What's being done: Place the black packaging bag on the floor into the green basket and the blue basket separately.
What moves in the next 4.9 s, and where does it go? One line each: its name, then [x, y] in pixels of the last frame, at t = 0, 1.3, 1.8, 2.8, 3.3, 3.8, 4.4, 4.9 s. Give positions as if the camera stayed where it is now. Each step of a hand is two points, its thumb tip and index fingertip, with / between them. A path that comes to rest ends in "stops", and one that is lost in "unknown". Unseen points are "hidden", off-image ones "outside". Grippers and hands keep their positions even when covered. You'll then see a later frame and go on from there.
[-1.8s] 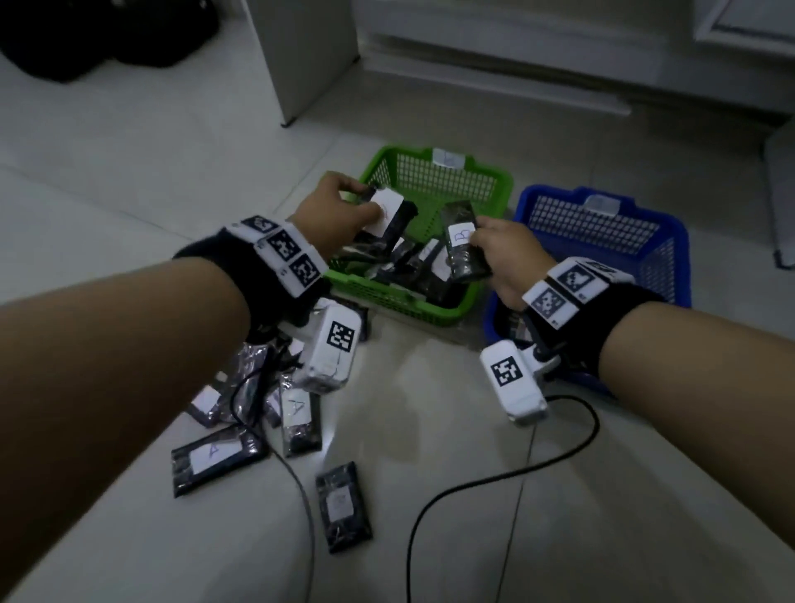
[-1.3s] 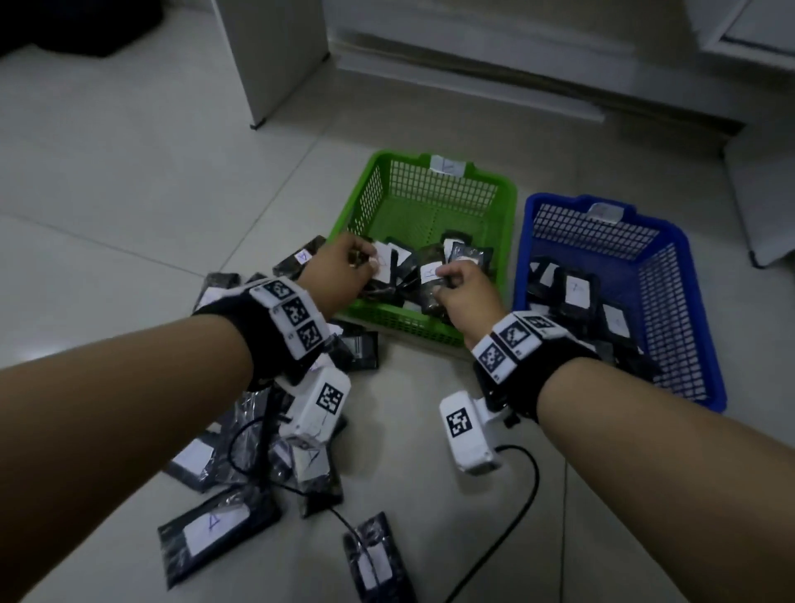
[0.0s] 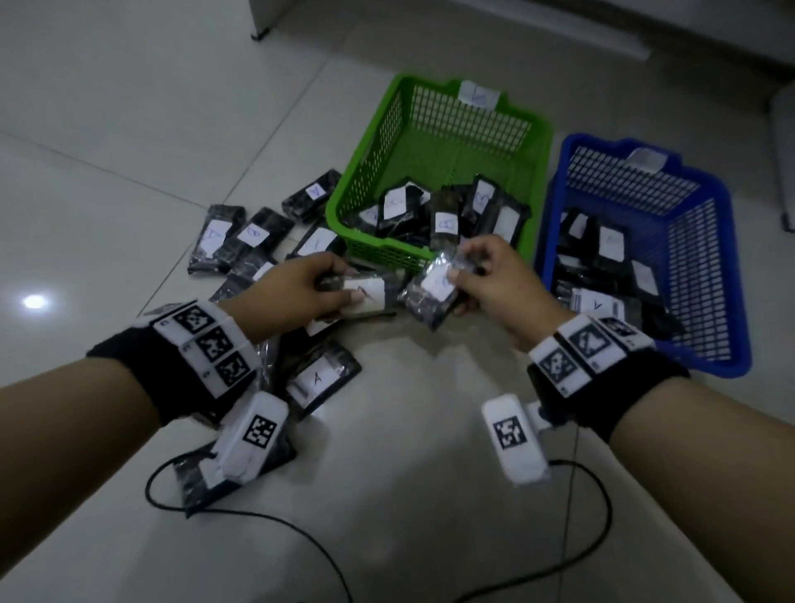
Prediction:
black bag labeled A: [365, 293] [614, 255] [617, 249] stops
shiny black bag labeled B: [437, 286] [451, 236] stops
long black bag labeled B: hidden hidden [329, 310] [367, 196] [413, 201] [402, 203] stops
black bag with striped B label: [371, 294] [371, 294] [371, 294] [425, 213] [454, 197] [446, 194] stops
black bag with striped A label: [319, 375] [319, 375] [319, 375] [319, 375] [319, 375] [319, 375] [324, 351] [335, 319]
left hand: [361, 289]/[356, 275] [589, 277]/[591, 256] [313, 271]/[324, 257] [356, 216]/[358, 195] [396, 234]/[394, 210] [276, 321]/[272, 296] [260, 365]/[267, 336] [270, 388]/[278, 344]
right hand: [450, 267]/[462, 252] [596, 376]/[591, 333] [404, 327]/[380, 290] [422, 230]/[429, 220] [451, 230]/[466, 195] [319, 341]/[316, 320] [330, 359]/[342, 333] [330, 322]/[339, 308]

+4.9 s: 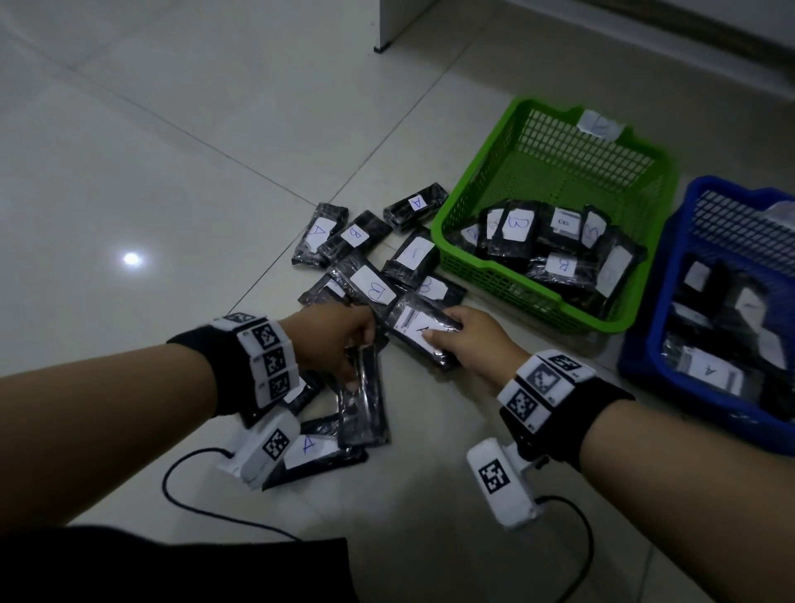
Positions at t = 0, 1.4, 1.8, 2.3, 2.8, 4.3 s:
black bag with striped A label: [422, 329] [715, 286] [697, 282] [697, 282] hidden hidden
black bag with white label: [358, 338] [581, 222] stops
large black bag labeled A: [361, 398] hidden hidden [333, 337] [322, 330] [735, 272]
black bag with white label: [296, 390] [296, 390] [296, 390] [296, 390] [292, 388] [549, 203]
left hand: [355, 385]/[367, 344] [574, 276]/[573, 242] [514, 279]/[528, 262] [302, 355]/[292, 305] [299, 375]/[280, 323] [583, 265]/[574, 234]
right hand: [420, 333]/[428, 320] [735, 301]/[765, 294] [648, 310]/[645, 288] [359, 360]/[376, 327] [339, 340]/[355, 328] [731, 286]/[763, 286]

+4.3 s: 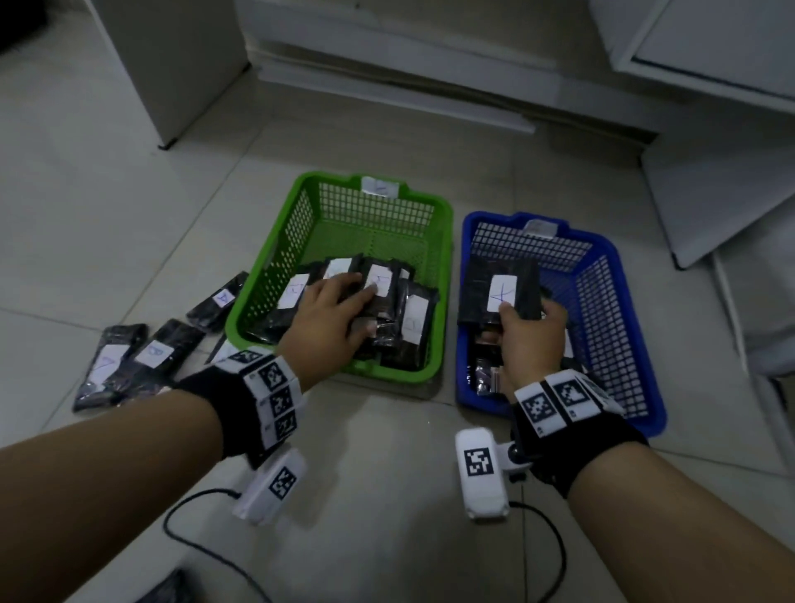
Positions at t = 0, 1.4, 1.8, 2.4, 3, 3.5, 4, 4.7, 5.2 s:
black bag with white label: [338, 271] [320, 261] [320, 261] [320, 261] [320, 261] hidden hidden hidden hidden
wide black bag labeled A: hidden outside outside outside [182, 420] [367, 280] [516, 340] [532, 339] [532, 339]
black bag labeled B: [192, 416] [192, 416] [197, 437] [189, 458] [234, 409] [439, 280] [570, 288] [328, 291] [292, 277]
left hand: [376, 325]/[370, 293] outside/[155, 565] [139, 575]/[144, 572] outside/[138, 579] [177, 395]/[188, 405] [357, 283]/[363, 276] [521, 344]/[504, 316] [236, 284]/[248, 281] [146, 431]/[162, 372]
right hand: [501, 306]/[524, 299] [250, 414]/[245, 381] [255, 442]/[259, 398] [219, 467]/[247, 410] [266, 384]/[268, 368] [446, 280]/[440, 257] [562, 289]/[564, 276] [354, 295]/[343, 276] [221, 376]/[199, 364]

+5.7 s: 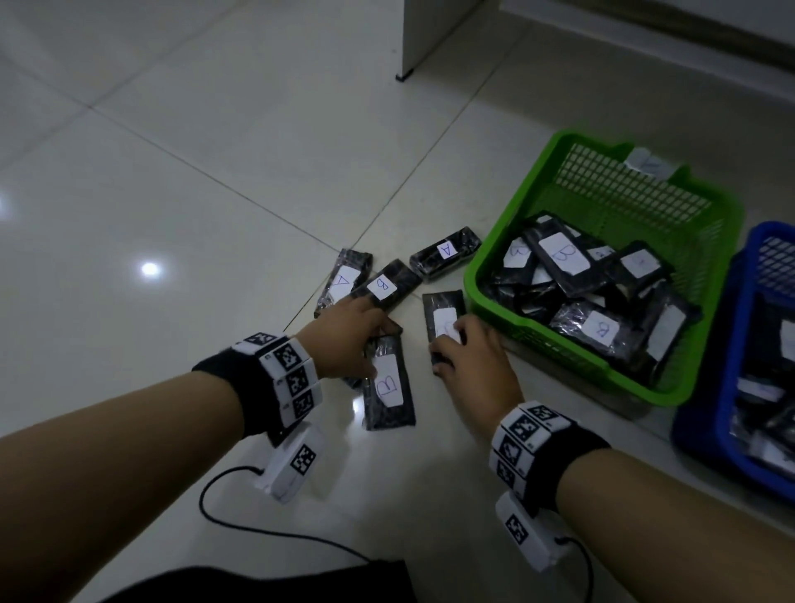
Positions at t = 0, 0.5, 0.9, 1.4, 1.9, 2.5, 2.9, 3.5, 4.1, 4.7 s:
long black bag labeled B: [388, 380] [389, 397] [486, 287] [561, 265] [516, 274] hidden hidden hidden [530, 267] [530, 267]
black bag with white label: [446, 326] [443, 327] [569, 254] [634, 256] [643, 247] hidden hidden hidden hidden hidden
small black bag labeled B: [384, 287] [384, 287] [384, 287] [384, 287] [382, 286] [381, 284] [395, 229] [636, 260] [627, 296] [626, 295]
small black bag labeled A: [446, 251] [446, 251] [446, 251] [446, 251] [446, 251] [422, 265] [442, 199] [750, 282] outside hidden
left hand: [375, 376]/[390, 330] [395, 378]/[389, 348] [471, 255]/[463, 231] [538, 296]/[533, 258] [420, 275]/[422, 264] [381, 309]/[365, 280] [396, 225]/[384, 227] [635, 289]/[646, 255] [608, 334]/[620, 305] [335, 310]/[326, 285]
right hand: [441, 361]/[436, 349] [457, 362]/[442, 353] [572, 282]/[593, 263] [631, 287]/[636, 258] [504, 286]/[495, 256] [434, 252]/[430, 254] [439, 215]/[447, 195] [729, 274]/[742, 268] [769, 352]/outside [392, 365]/[388, 311]

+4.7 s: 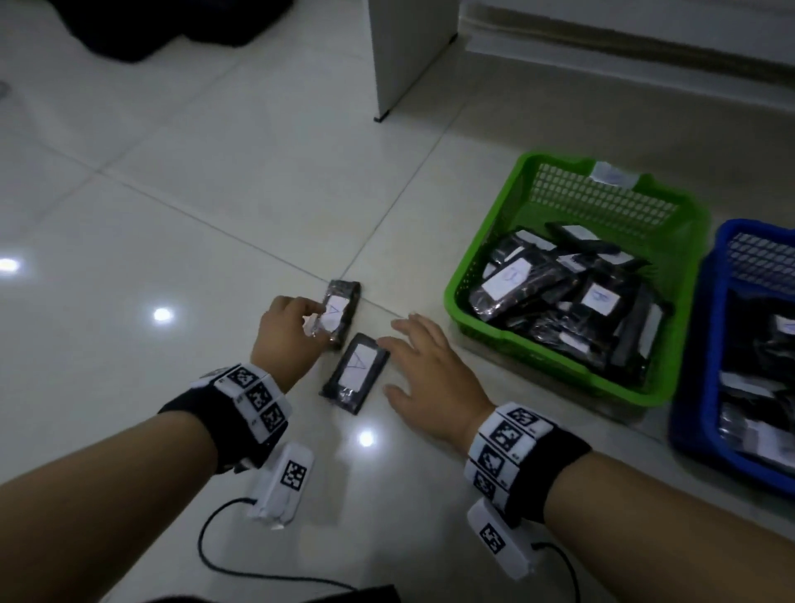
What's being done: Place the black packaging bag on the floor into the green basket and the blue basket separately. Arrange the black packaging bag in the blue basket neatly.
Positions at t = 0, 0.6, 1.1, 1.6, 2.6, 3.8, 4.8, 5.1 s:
large black bag labeled A: hidden hidden hidden hidden hidden outside [756, 297] [767, 299]
shiny black bag labeled A: [335, 312] [363, 294] [539, 197] [763, 258] hidden hidden hidden hidden
flat black bag labeled A: [356, 370] [384, 361] [582, 296] outside [788, 403] stops
left hand: [327, 338]/[318, 314] [354, 320]/[349, 312] [532, 234]/[520, 224] [781, 298]/[752, 248] outside [785, 352]/[788, 324] outside/[794, 327] outside/[794, 325]
right hand: [381, 386]/[375, 335] [389, 368]/[402, 348] [584, 300]/[590, 290] outside outside/[781, 308] outside [775, 296]/[764, 297] [792, 303]/outside

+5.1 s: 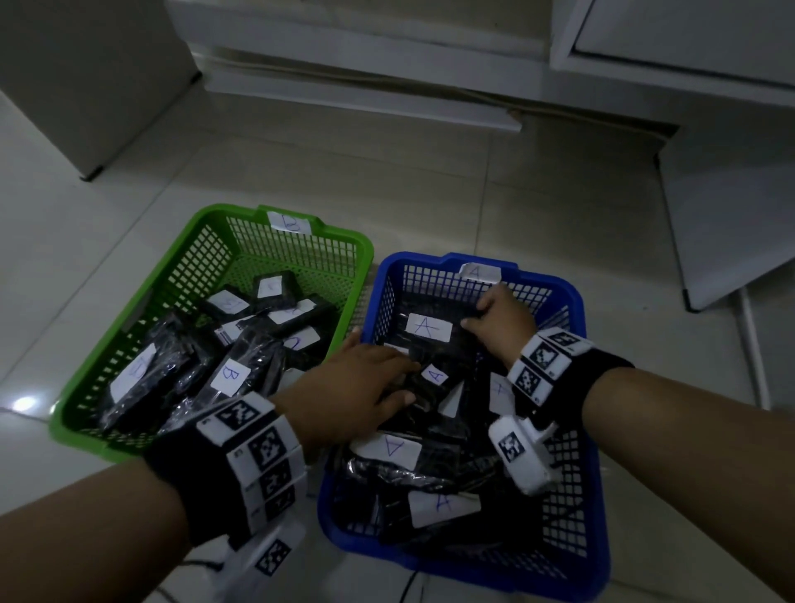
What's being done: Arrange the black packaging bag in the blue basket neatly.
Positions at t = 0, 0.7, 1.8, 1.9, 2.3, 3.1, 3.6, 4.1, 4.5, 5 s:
small black bag labeled A: [434, 377] [447, 320] [493, 332] [492, 333] [492, 337] [489, 335] [486, 330] [486, 330] hidden hidden
narrow black bag labeled A: [501, 394] [514, 413] [532, 330] [533, 331] [524, 345] [522, 341] [520, 334] [520, 334] hidden hidden
black bag labeled A: hidden hidden [506, 422] [506, 422] [506, 422] [506, 422] [506, 422] [513, 439] [492, 342] [450, 314]
left hand: [414, 393]/[422, 359] [435, 343]/[443, 311] [483, 347]/[486, 335] [483, 348]/[484, 335] [485, 361]/[482, 337] [467, 379]/[481, 334] [431, 354]/[439, 344] [443, 374]/[416, 324] [433, 398]/[426, 331] [394, 340]/[411, 295]
right hand: [461, 321]/[474, 311] [502, 426]/[485, 369] [546, 319]/[528, 298] [535, 318]/[530, 307] [541, 323]/[525, 315] [527, 372]/[521, 366] [501, 371]/[478, 353] [502, 441]/[483, 395] [520, 319]/[501, 309] [488, 308]/[484, 310]

